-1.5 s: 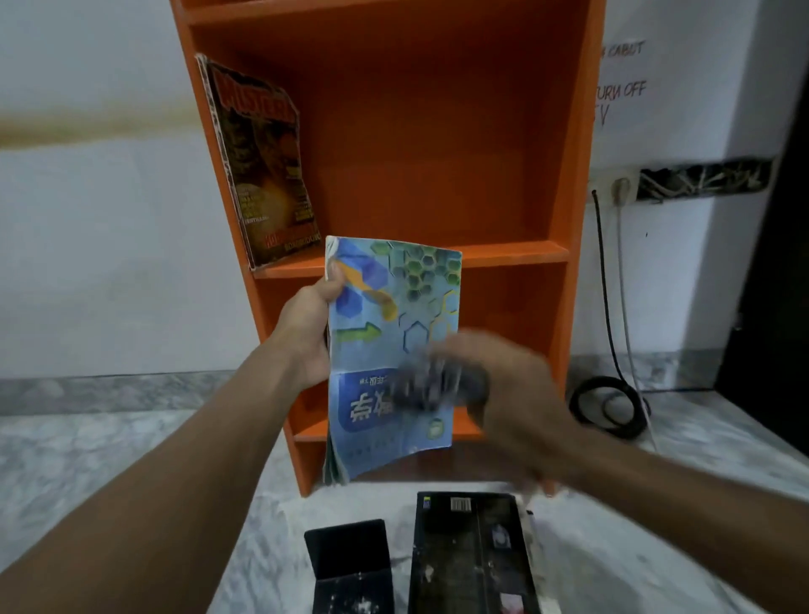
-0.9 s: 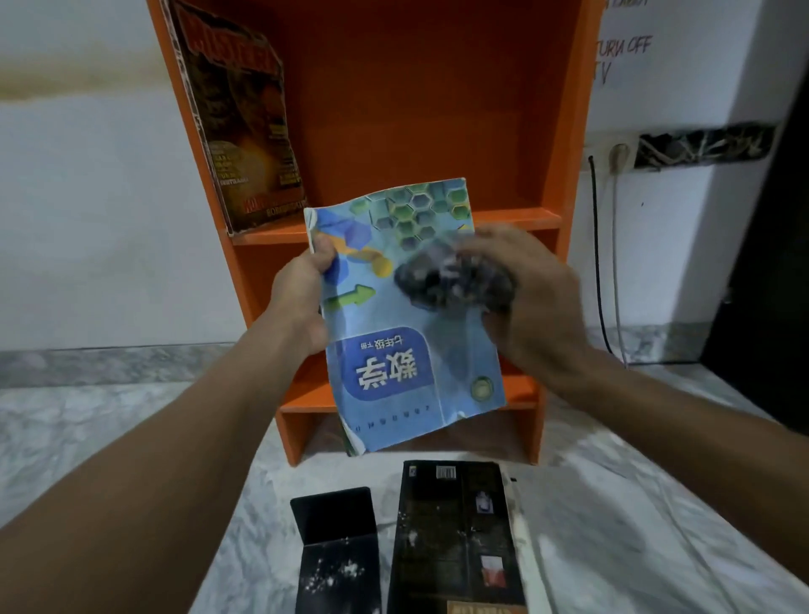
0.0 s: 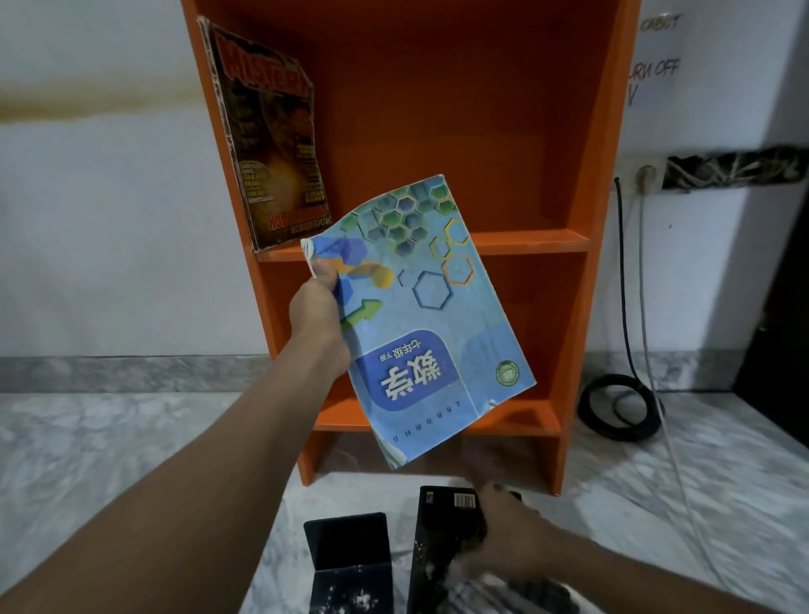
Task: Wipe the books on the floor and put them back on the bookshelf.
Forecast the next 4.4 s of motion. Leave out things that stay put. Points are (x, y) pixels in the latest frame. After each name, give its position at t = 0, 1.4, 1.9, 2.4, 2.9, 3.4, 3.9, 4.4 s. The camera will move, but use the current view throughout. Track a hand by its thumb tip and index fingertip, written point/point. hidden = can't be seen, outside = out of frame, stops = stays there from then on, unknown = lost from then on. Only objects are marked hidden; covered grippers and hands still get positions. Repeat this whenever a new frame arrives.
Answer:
blue Chinese math textbook: (421, 319) (340, 160) (314, 139) (285, 172) (270, 161) (282, 187) stops
gray plaid cloth: (499, 598) hidden hidden hidden hidden hidden (471, 606) outside
left hand: (336, 258)/(360, 267) (307, 227)/(310, 218) (286, 188)/(269, 182) (275, 202)/(263, 200) (267, 206)/(250, 206) (272, 241)/(268, 251) (385, 359)/(387, 379) (423, 509)/(409, 508)
right hand: (438, 566)/(456, 466) (384, 210)/(393, 201) (355, 181)/(365, 180) (328, 195)/(336, 199) (284, 218)/(296, 193) (311, 238)/(316, 227) (440, 346)/(437, 336) outside/(507, 572)

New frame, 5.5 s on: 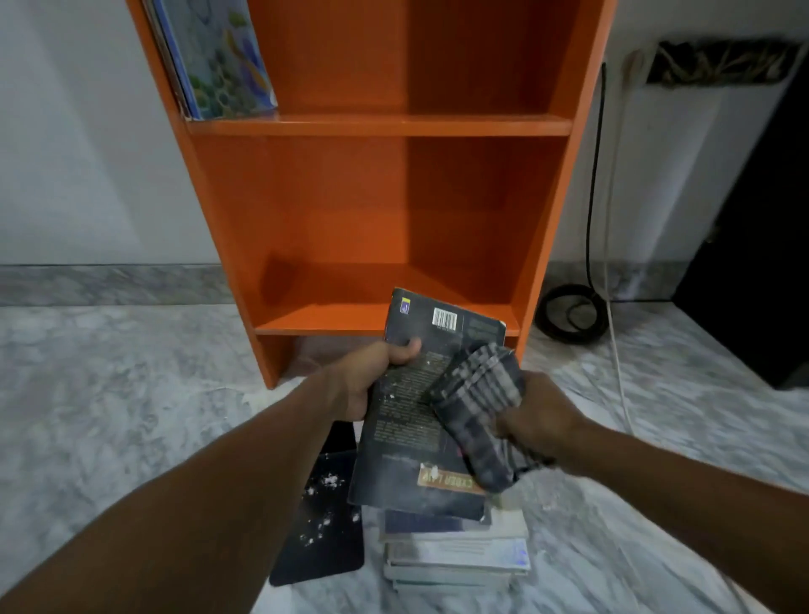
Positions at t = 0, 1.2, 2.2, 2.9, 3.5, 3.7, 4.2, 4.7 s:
gray plaid cloth: (480, 411) (403, 481) (454, 499) (401, 363) (382, 230) (472, 210) (537, 199) (458, 264)
black Cyber Law book: (423, 408) (402, 373) (370, 304) (367, 267) (394, 346) (389, 309) (376, 306) (353, 285)
left hand: (424, 349)/(434, 366) (369, 245)/(402, 279) (276, 178)/(313, 198) (294, 129)/(319, 154) (357, 171)/(347, 179) (362, 172)/(345, 197) (344, 221)/(365, 222) (304, 191)/(327, 185)
right hand: (497, 429)/(490, 410) (436, 490)/(406, 476) (454, 484)/(425, 482) (431, 374)/(380, 356) (369, 295)/(376, 200) (423, 279)/(424, 241) (509, 224)/(512, 214) (465, 279)/(442, 229)

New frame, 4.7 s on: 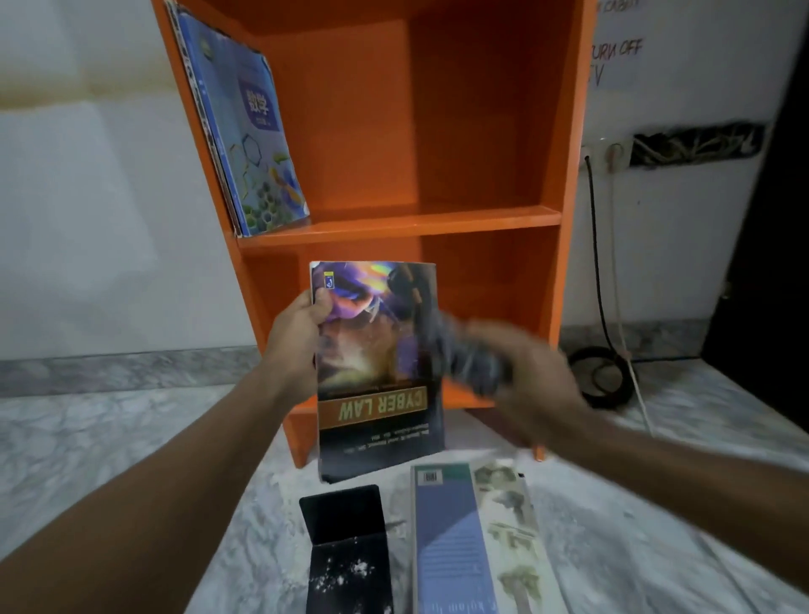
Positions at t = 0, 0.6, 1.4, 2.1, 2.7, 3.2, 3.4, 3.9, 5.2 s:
gray plaid cloth: (465, 354) (416, 320) (477, 551) hidden hidden hidden hidden hidden (488, 563)
black Cyber Law book: (377, 370) (396, 376) (396, 351) (321, 261) (285, 135) (287, 147) (279, 154) (259, 152) (269, 199)
left hand: (332, 291)/(352, 285) (341, 298)/(366, 303) (318, 308)/(342, 324) (291, 325)/(254, 267) (262, 188)/(263, 173) (262, 183)/(253, 168) (262, 188)/(248, 176) (260, 191)/(240, 190) (430, 387)/(423, 392)
right hand: (477, 360)/(451, 319) (449, 324)/(426, 268) (496, 543)/(470, 476) (350, 192)/(344, 191) (335, 181)/(331, 174) (319, 177)/(330, 180) (321, 188)/(319, 188) (287, 198)/(288, 197) (498, 417)/(506, 401)

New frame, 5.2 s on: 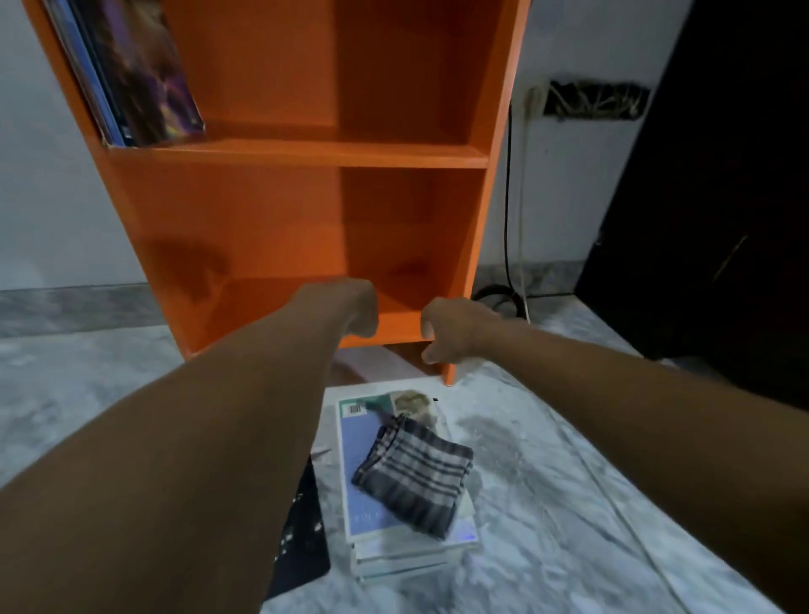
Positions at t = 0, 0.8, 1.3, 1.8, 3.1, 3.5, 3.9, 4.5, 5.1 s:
gray plaid cloth: (415, 475) (409, 464) (423, 450) (407, 317) (403, 454) (373, 404) (428, 253) (386, 269) (387, 303)
lavender kolam hias book: (386, 471) (388, 444) (396, 417) (403, 357) (377, 342) (394, 308) (390, 334) (404, 308) (353, 219)
left hand: (360, 328)/(353, 333) (384, 402)/(355, 414) (377, 368)/(382, 368) (361, 279)/(382, 291) (328, 242)/(354, 261) (317, 214)/(352, 217) (319, 231)/(339, 248) (328, 200)/(361, 222) (347, 229)/(350, 216)
right hand: (425, 353)/(431, 337) (399, 462)/(423, 427) (411, 449)/(427, 418) (421, 342)/(391, 299) (424, 448)/(376, 432) (389, 424)/(351, 412) (425, 270)/(412, 225) (408, 304)/(361, 266) (361, 353)/(367, 253)

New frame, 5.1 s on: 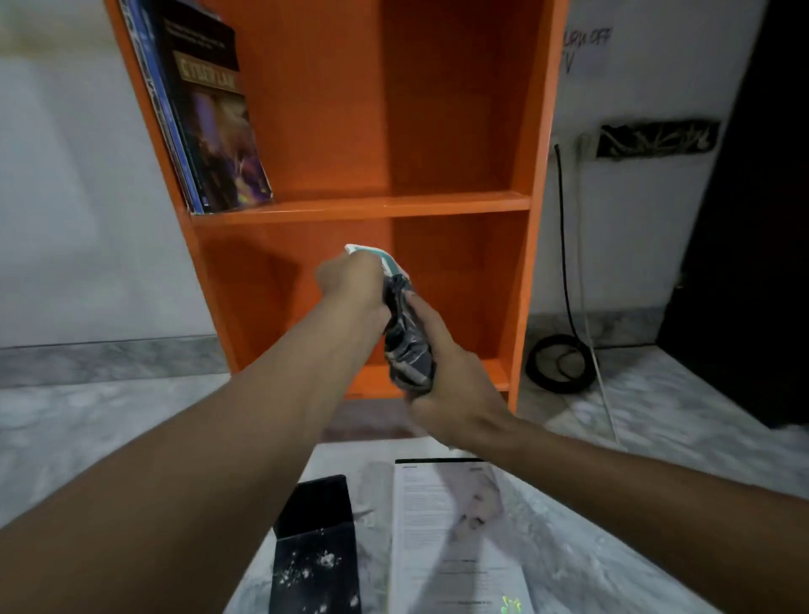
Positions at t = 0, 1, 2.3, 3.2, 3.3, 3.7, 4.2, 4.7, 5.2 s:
gray plaid cloth: (407, 339) (455, 507) (456, 576) (466, 551) stops
lavender kolam hias book: (377, 257) (396, 342) (411, 331) (406, 297) (409, 308) (342, 233) (262, 139) (247, 108) (226, 113)
left hand: (383, 272)/(385, 260) (355, 271)/(363, 275) (340, 276)/(357, 290) (332, 341)/(272, 278) (352, 357)/(349, 322) (308, 282)/(310, 275) (232, 192)/(224, 197) (216, 161)/(206, 169) (214, 157)/(196, 145)
right hand: (389, 397)/(397, 293) (473, 479)/(412, 454) (452, 569)/(438, 536) (449, 249)/(450, 256) (431, 241)/(427, 245) (400, 237)/(439, 182) (333, 188)/(334, 182) (305, 145)/(310, 136) (249, 165)/(254, 146)

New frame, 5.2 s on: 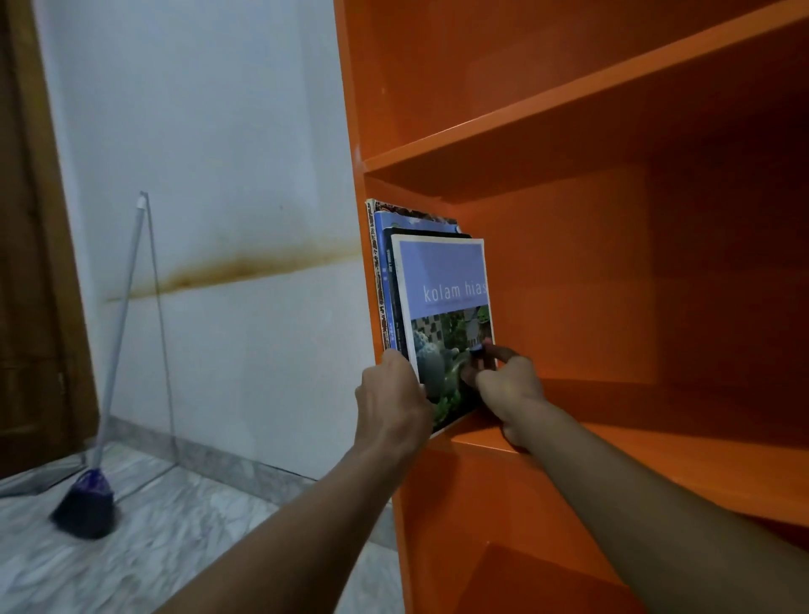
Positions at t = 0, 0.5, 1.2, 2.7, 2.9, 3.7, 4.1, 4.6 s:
lavender kolam hias book: (445, 327) (435, 330) (412, 390) stops
left hand: (424, 378)/(409, 363) (417, 382)/(407, 386) outside/(536, 599) outside outside outside outside outside
right hand: (463, 370)/(472, 345) (446, 386)/(453, 370) outside/(649, 599) unknown

